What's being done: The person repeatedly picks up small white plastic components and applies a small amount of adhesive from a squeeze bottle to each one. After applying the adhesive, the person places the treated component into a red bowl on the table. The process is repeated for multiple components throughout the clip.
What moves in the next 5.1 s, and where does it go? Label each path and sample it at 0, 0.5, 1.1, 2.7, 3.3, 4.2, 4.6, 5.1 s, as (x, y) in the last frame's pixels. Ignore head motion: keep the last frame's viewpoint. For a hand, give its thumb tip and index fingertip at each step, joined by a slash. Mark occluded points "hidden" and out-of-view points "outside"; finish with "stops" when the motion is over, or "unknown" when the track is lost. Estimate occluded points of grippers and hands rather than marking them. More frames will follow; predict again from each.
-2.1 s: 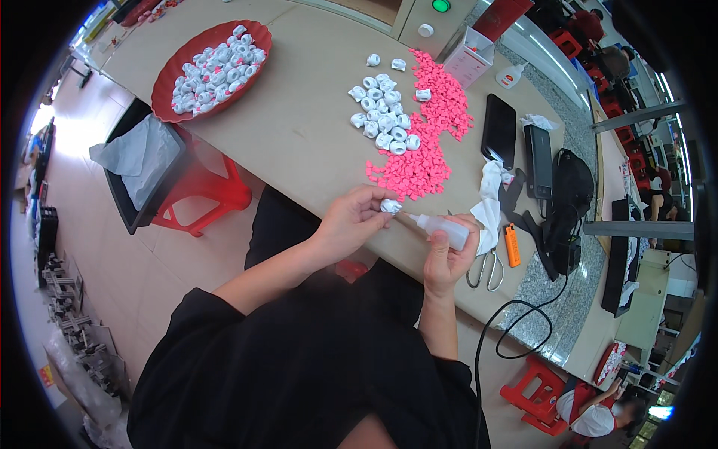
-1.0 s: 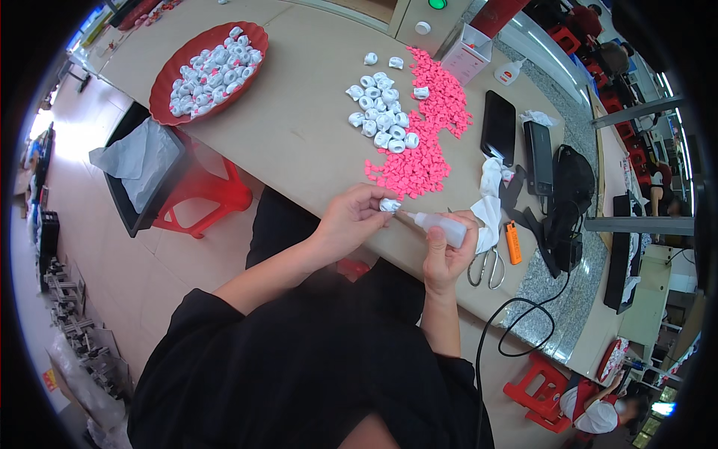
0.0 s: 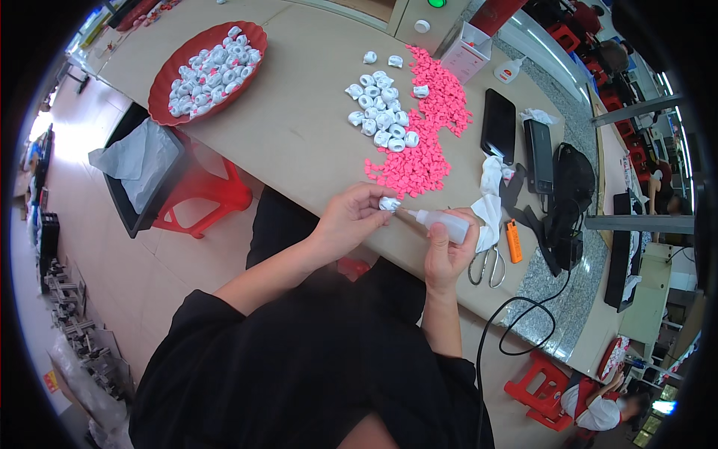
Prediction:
translucent glue squeeze bottle: (445, 224) (443, 226) (436, 232) (441, 232) (474, 214) (442, 216) (432, 209) (440, 227)
small white plastic component: (388, 204) (388, 204) (388, 204) (388, 204) (387, 204) (371, 178) (372, 181) (394, 202)
left hand: (388, 214)/(393, 195) (388, 214)/(394, 195) (389, 214)/(392, 196) (387, 214)/(394, 197) (385, 213)/(389, 193) (371, 188)/(374, 170) (373, 190)/(377, 171) (391, 211)/(401, 194)
right hand: (435, 224)/(447, 214) (432, 225)/(446, 215) (419, 229)/(441, 221) (425, 229)/(446, 221) (467, 216)/(478, 204) (425, 208)/(431, 199) (420, 198)/(422, 192) (410, 214)/(412, 206)

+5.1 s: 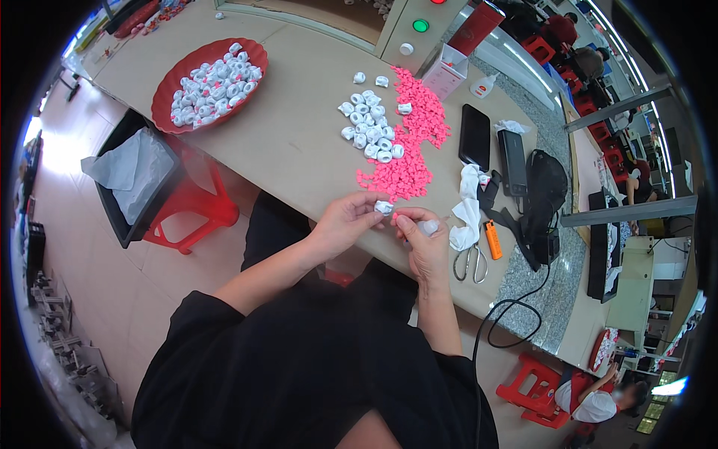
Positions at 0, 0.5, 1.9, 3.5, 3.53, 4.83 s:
translucent glue squeeze bottle: (426, 228) (419, 225) (403, 232) (417, 225) (418, 224) (429, 218)
small white plastic component: (384, 208) (383, 215) (379, 209) (248, 89) (240, 83) hidden
small white plastic component: (360, 140) (360, 140) (360, 140) (360, 140) (360, 140) (371, 199)
left hand: (382, 216)/(389, 200) (382, 221)/(391, 208) (380, 213)/(387, 206) (271, 104)/(264, 93) (262, 97)/(254, 85) (372, 208)/(375, 191)
right hand: (399, 217)/(401, 211) (392, 219)/(397, 213) (386, 219)/(388, 211) (401, 214)/(409, 205) (402, 214)/(409, 205) (424, 216)/(432, 207)

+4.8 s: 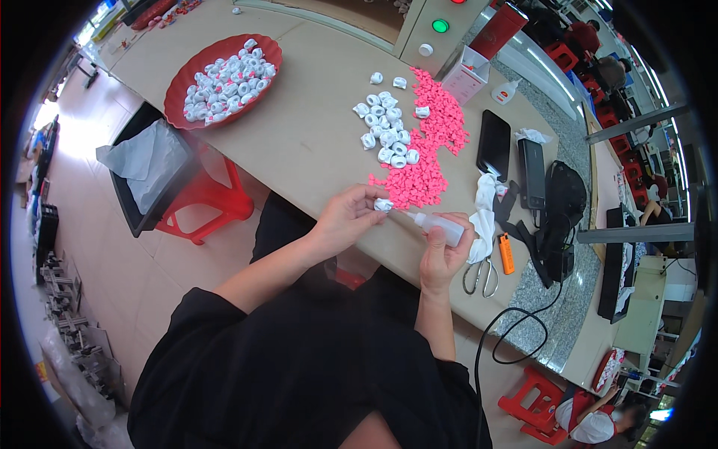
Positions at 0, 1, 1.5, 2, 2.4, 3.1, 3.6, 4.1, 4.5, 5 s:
translucent glue squeeze bottle: (441, 228) (431, 229) (429, 229) (428, 232) (428, 231) (430, 232) (452, 223) (427, 228) (400, 220) (429, 232)
small white plastic component: (383, 204) (383, 205) (383, 206) (384, 205) (383, 205) (381, 205) (381, 204) (356, 186) (341, 182) (381, 210)
right hand: (436, 226)/(444, 216) (424, 228)/(436, 221) (420, 227)/(434, 220) (411, 228)/(432, 221) (414, 228)/(434, 221) (418, 229)/(435, 222) (452, 223)/(458, 212) (431, 227)/(433, 207) (389, 214)/(395, 209) (405, 218)/(408, 213)

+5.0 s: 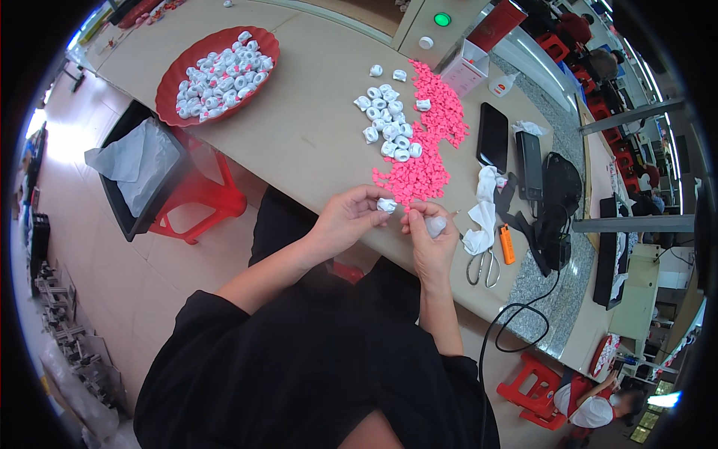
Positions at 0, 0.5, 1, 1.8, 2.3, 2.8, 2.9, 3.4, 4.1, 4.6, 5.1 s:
translucent glue squeeze bottle: (434, 226) (431, 229) (428, 224) (414, 238) (414, 236) (423, 231) (425, 225) (440, 221) (448, 222) (437, 228) (437, 227)
small white plastic component: (386, 205) (399, 215) (394, 213) (394, 212) (396, 213) (355, 156) (282, 94) (356, 118) stops
small white plastic component: (370, 135) (370, 135) (370, 135) (370, 135) (370, 135) (370, 135) (370, 135) (367, 133) (389, 199) stops
tiny pink plastic piece: (406, 210) (402, 220) (398, 216) (399, 216) (400, 215) (361, 163) (289, 92) (319, 106) (356, 125) stops
left hand: (384, 214)/(391, 197) (393, 222)/(404, 208) (391, 218)/(399, 208) (393, 217)/(399, 207) (393, 213)/(398, 206) (347, 157)/(347, 147) (290, 101)/(284, 93) (371, 142)/(366, 130) (388, 208)/(396, 187) (385, 208)/(392, 191) (385, 208)/(392, 191)
right hand: (410, 213)/(413, 207) (405, 221)/(410, 216) (400, 217)/(402, 211) (400, 221)/(399, 217) (399, 221)/(400, 214) (404, 220)/(416, 205) (415, 220)/(426, 205) (447, 220)/(447, 206) (445, 221)/(451, 211) (427, 226)/(441, 217) (425, 226)/(439, 217)

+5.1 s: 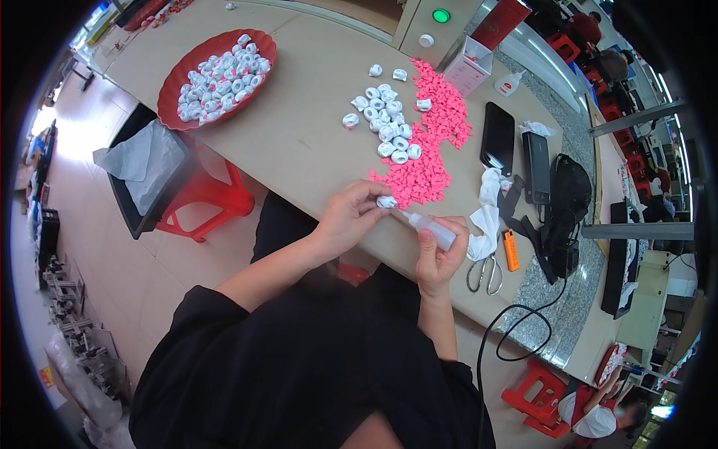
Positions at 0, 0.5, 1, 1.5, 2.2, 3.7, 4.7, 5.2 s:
translucent glue squeeze bottle: (434, 231) (432, 230) (430, 233) (432, 233) (473, 220) (455, 245) (438, 243) (432, 240)
small white plastic component: (386, 202) (386, 202) (386, 201) (385, 202) (384, 199) hidden (401, 225) (397, 229)
tiny pink plastic piece: hidden hidden hidden hidden hidden (440, 224) (406, 232) (403, 227)
right hand: (422, 230)/(437, 221) (420, 229)/(437, 220) (414, 230)/(437, 221) (419, 230)/(436, 222) (461, 220)/(474, 211) (443, 232)/(449, 229) (409, 234)/(417, 231) (405, 232)/(412, 228)

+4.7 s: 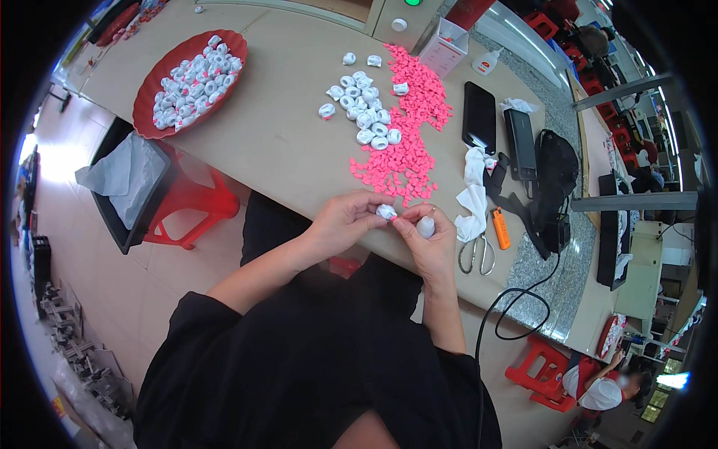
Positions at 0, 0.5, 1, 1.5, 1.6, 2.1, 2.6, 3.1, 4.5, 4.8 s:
translucent glue squeeze bottle: (425, 227) (419, 224) (413, 226) (405, 233) (405, 231) (422, 225) (437, 217) (451, 215) (430, 218) (428, 217)
left hand: (383, 220)/(394, 202) (379, 221)/(391, 209) (381, 208)/(389, 196) (380, 208)/(388, 198) (380, 208)/(388, 198) (331, 112)/(321, 116) (213, 62)/(198, 55) (354, 147)/(366, 129) (380, 199)/(382, 181) (379, 198)/(381, 181)
right hand: (395, 220)/(403, 216) (391, 219)/(398, 214) (390, 215)/(391, 206) (389, 219)/(393, 208) (389, 218)/(392, 209) (399, 212)/(406, 203) (442, 212)/(442, 198) (455, 216)/(457, 197) (420, 217)/(434, 207) (418, 216)/(432, 208)

